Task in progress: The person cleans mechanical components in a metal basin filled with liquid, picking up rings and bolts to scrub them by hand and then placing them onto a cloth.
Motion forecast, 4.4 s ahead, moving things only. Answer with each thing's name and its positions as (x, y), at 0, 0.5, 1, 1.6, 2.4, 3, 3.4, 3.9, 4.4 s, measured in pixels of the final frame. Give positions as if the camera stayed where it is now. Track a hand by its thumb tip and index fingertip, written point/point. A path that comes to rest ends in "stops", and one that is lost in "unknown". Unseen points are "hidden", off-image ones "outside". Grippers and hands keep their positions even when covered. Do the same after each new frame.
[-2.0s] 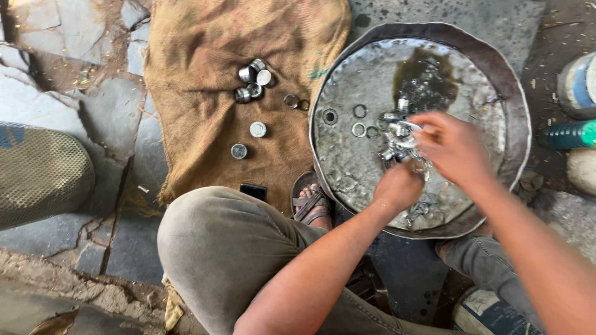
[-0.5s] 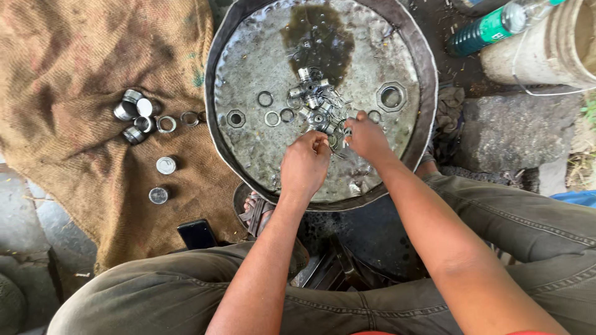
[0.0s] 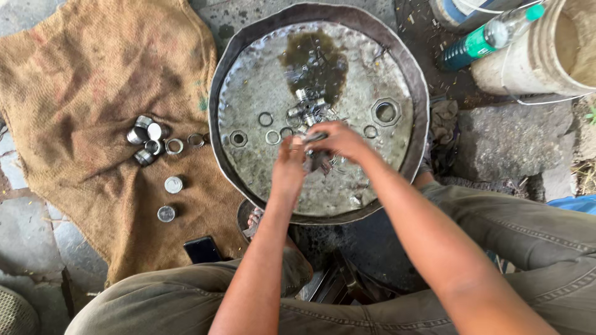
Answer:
silver metal ring: (300, 141) (289, 144) (305, 143) (310, 148) (356, 189) (360, 191) (357, 192) (359, 197) (360, 200)
small grey scrubbing pad: (317, 139) (322, 82) (323, 62) (347, 97) (402, 180) (397, 172) (393, 179) (390, 188) (391, 192)
left hand: (299, 143)/(293, 137) (288, 136)/(298, 138) (297, 134)/(312, 134) (304, 140)/(313, 135) (334, 171)/(361, 174) (344, 174)/(363, 186) (344, 173)/(365, 186) (340, 173)/(365, 192) (348, 176)/(367, 196)
right hand: (311, 149)/(310, 139) (316, 80)/(316, 74) (327, 85)/(318, 76) (350, 98)/(344, 90) (379, 188)/(372, 177) (380, 175)/(376, 169) (374, 186)/(371, 173) (370, 194)/(366, 183) (369, 191)/(367, 181)

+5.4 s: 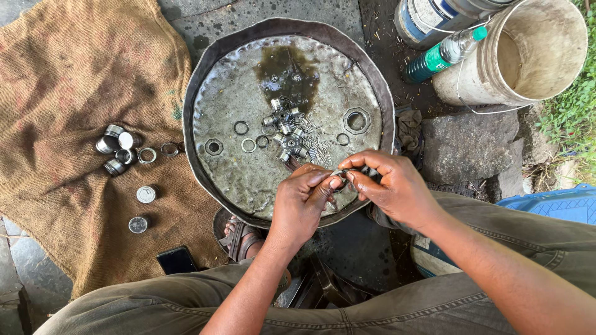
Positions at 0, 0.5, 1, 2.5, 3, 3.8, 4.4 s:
right hand: (352, 178)/(344, 168) (355, 176)/(353, 168) (355, 178)/(353, 174) (352, 177)/(356, 171) (350, 172)/(356, 166) (348, 175)/(354, 169) (352, 175)/(353, 173)

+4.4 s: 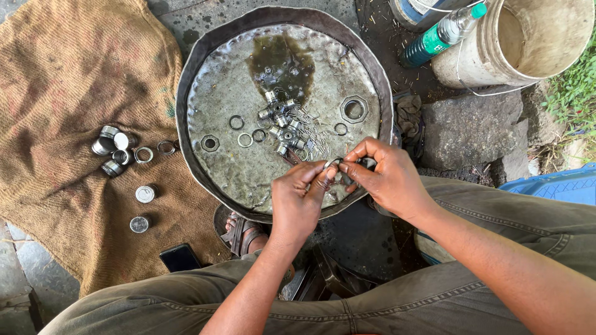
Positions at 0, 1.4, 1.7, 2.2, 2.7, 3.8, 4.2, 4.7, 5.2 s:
silver metal ring: (333, 166) (338, 167) (327, 170) (322, 180) (337, 166) (335, 175) (340, 169) (338, 167) (337, 176)
small grey scrubbing pad: (362, 166) (367, 195) (367, 187) (368, 176) (368, 164) (354, 164) (350, 164) (343, 162) hidden
left hand: (333, 173)/(330, 166) (337, 172)/(338, 154) (320, 162)/(330, 159) (317, 156)/(316, 171) (328, 168)/(333, 177) (335, 181)/(332, 179) (338, 181)/(335, 172) (341, 184)/(338, 172) (343, 183)/(337, 178)
right hand: (347, 167)/(348, 165) (348, 177)/(346, 174) (339, 194)/(339, 193) (339, 192)/(337, 193) (357, 152)/(352, 142) (346, 175)/(336, 155) (345, 172)/(333, 158) (348, 170)/(337, 151) (345, 175)/(335, 157)

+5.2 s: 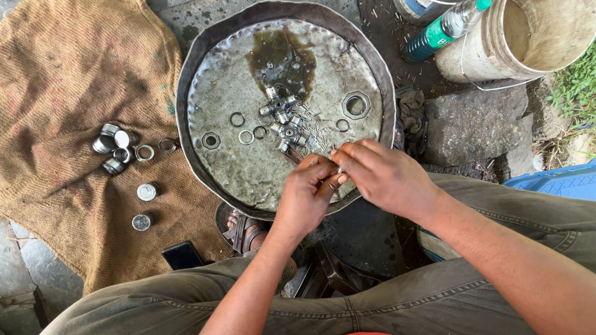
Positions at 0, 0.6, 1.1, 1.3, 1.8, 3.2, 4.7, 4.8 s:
silver metal ring: (341, 170) (340, 171) (343, 163) (341, 166) (341, 167) (343, 162) (337, 159) (331, 154)
left hand: (347, 177)/(341, 173) (350, 179)/(341, 172) (347, 177)/(340, 172) (346, 174)/(341, 171) (347, 174)/(340, 167) (345, 174)/(344, 166) (336, 168)/(339, 166) (328, 162)/(332, 163)
right hand: (349, 170)/(339, 151) (350, 170)/(340, 150) (351, 165)/(341, 146) (349, 168)/(339, 148) (350, 169)/(340, 148) (352, 164)/(343, 145) (355, 159)/(343, 145) (359, 151)/(347, 139)

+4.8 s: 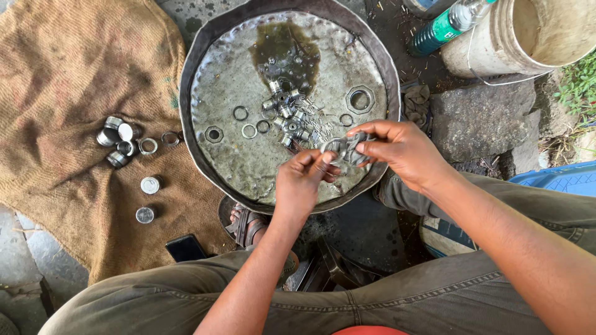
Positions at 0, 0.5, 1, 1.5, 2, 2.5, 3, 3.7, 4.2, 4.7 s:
silver metal ring: (332, 152) (328, 144) (361, 131) (155, 167) (162, 136) stops
silver metal ring: hidden hidden hidden hidden hidden hidden (318, 151) (292, 145) stops
small grey scrubbing pad: (356, 150) (361, 161) hidden hidden hidden hidden hidden (316, 145) (297, 44) (297, 52)
left hand: (328, 159)/(333, 159) (314, 151)/(324, 155) (334, 145)/(341, 150) (335, 160)/(333, 151) (316, 165)/(318, 165) (296, 151)/(297, 150) (289, 141)/(288, 140) (290, 147)/(284, 153) (297, 145)/(291, 156) (297, 144)/(293, 154)
right hand: (360, 147)/(348, 135) (353, 167)/(344, 155) (354, 145)/(351, 140) (202, 165)/(203, 156) (353, 120)/(352, 119) (333, 159)/(337, 152) (327, 164)/(319, 156) (306, 140)/(301, 139) (302, 65)/(294, 41) (310, 63)/(293, 45)

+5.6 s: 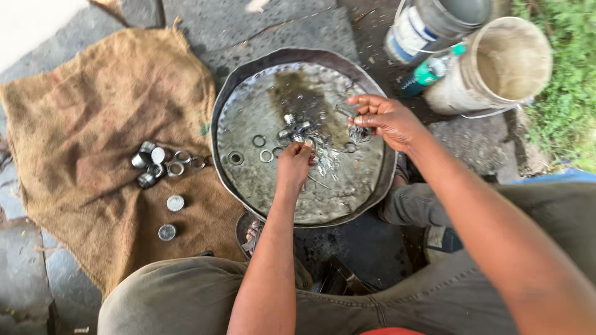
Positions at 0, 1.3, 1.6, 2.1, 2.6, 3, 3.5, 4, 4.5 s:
silver metal ring: (310, 144) (352, 156) stops
small grey scrubbing pad: (354, 121) (368, 145) stops
left hand: (311, 142)/(315, 151) (343, 152)/(350, 165) (344, 152)/(349, 166) (353, 150)/(346, 158) (358, 158)/(346, 161) (355, 155)/(349, 157) stops
right hand: (359, 119)/(353, 108) (357, 149)/(357, 141) (358, 151)/(354, 143) stops

